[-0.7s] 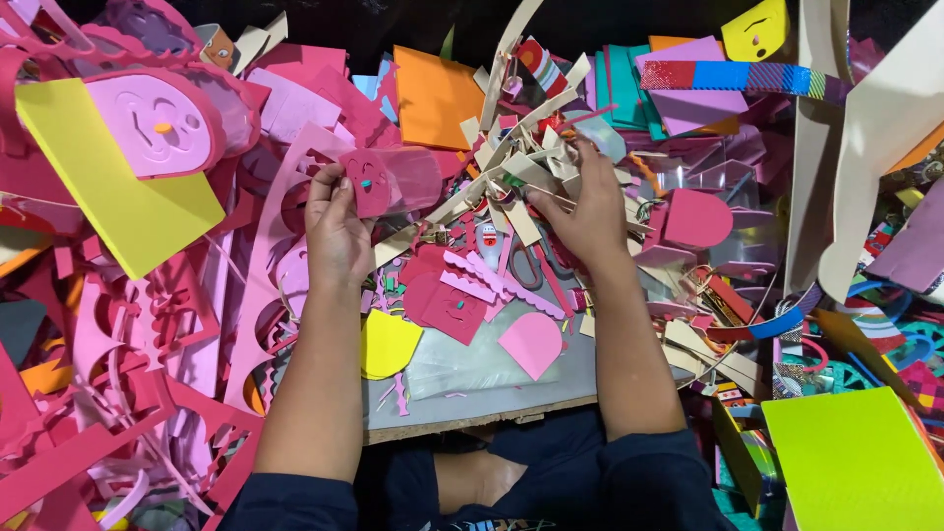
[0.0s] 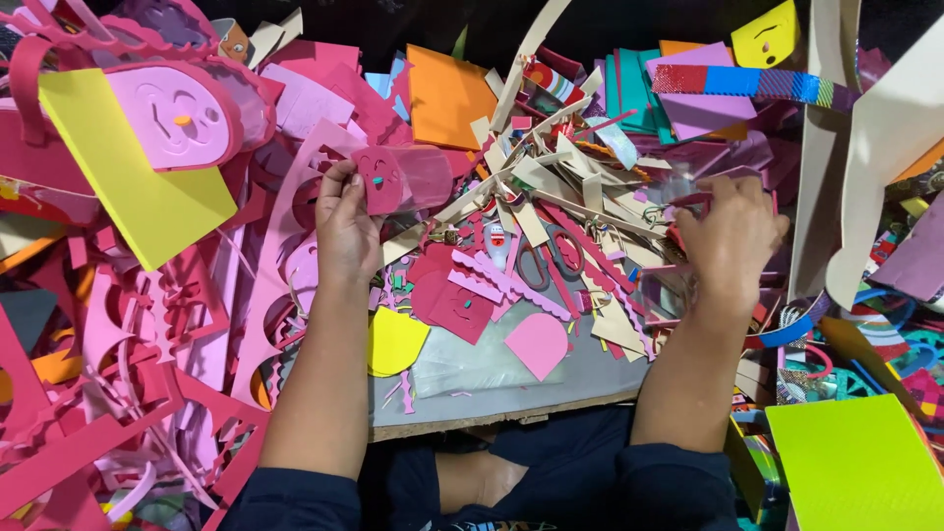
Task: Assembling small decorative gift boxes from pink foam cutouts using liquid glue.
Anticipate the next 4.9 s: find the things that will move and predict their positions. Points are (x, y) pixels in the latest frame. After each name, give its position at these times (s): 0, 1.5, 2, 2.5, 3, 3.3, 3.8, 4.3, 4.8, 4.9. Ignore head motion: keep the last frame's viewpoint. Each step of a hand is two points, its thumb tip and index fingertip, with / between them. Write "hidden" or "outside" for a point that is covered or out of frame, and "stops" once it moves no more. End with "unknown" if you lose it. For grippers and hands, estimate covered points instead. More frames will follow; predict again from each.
long straight pink foam strip: hidden hidden (840, 144) (494, 284) (500, 251) (512, 254) (500, 254) stops
long scalloped pink foam strip: (522, 288) (522, 288) (522, 288) (522, 288) (503, 275) (501, 274) (500, 269) (505, 262) (500, 239) (497, 235)
left hand: (359, 178)/(348, 167) (358, 178)/(348, 166) (362, 179)/(352, 166) (357, 177)/(350, 168) (358, 177)/(353, 168) (362, 181)/(361, 165) (370, 183)/(363, 158) stops
right hand: (684, 213)/(704, 184) (719, 249)/(718, 242) (868, 143)/(885, 146) (520, 251)/(509, 239) (526, 275)/(523, 250) (518, 271)/(518, 254) (524, 268)/(519, 252) (515, 274)/(509, 273) (506, 280)/(509, 266) (503, 281)/(506, 269)

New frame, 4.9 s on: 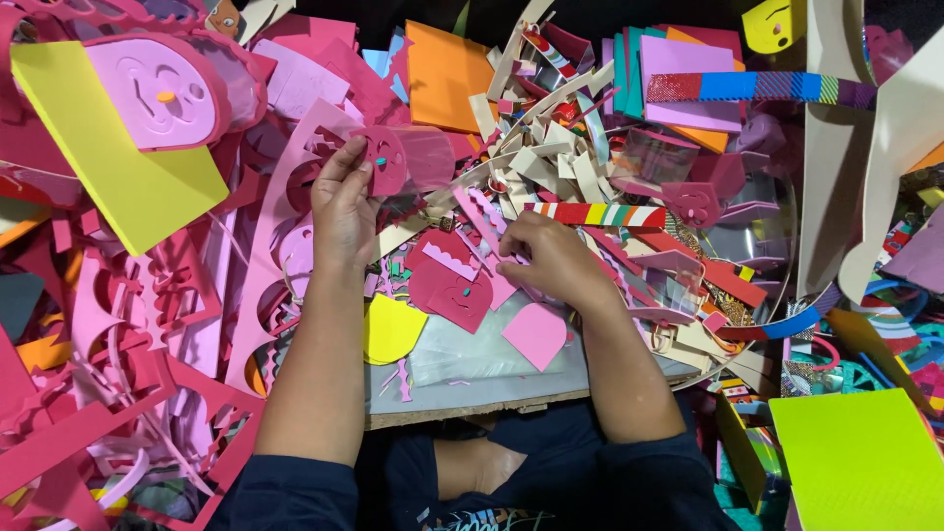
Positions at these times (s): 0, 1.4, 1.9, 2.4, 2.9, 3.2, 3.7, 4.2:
light pink foam box with clear sides: (664, 286) (664, 286) (664, 286) (664, 286) (664, 286) (664, 286) (560, 377) (749, 105)
long scalloped pink foam strip: (497, 223) (513, 244) stops
bunch of red and beige straps with clasps: (730, 282) (676, 236) (785, 195) (679, 240) (708, 209) (747, 173) (711, 202) (711, 202)
right hand: (504, 269)/(506, 257) (674, 288)/(691, 220) (748, 213)/(795, 156) (644, 371)/(637, 279) (724, 255)/(734, 236) (770, 206)/(790, 185) (561, 387)/(555, 318) (780, 135)/(815, 86)

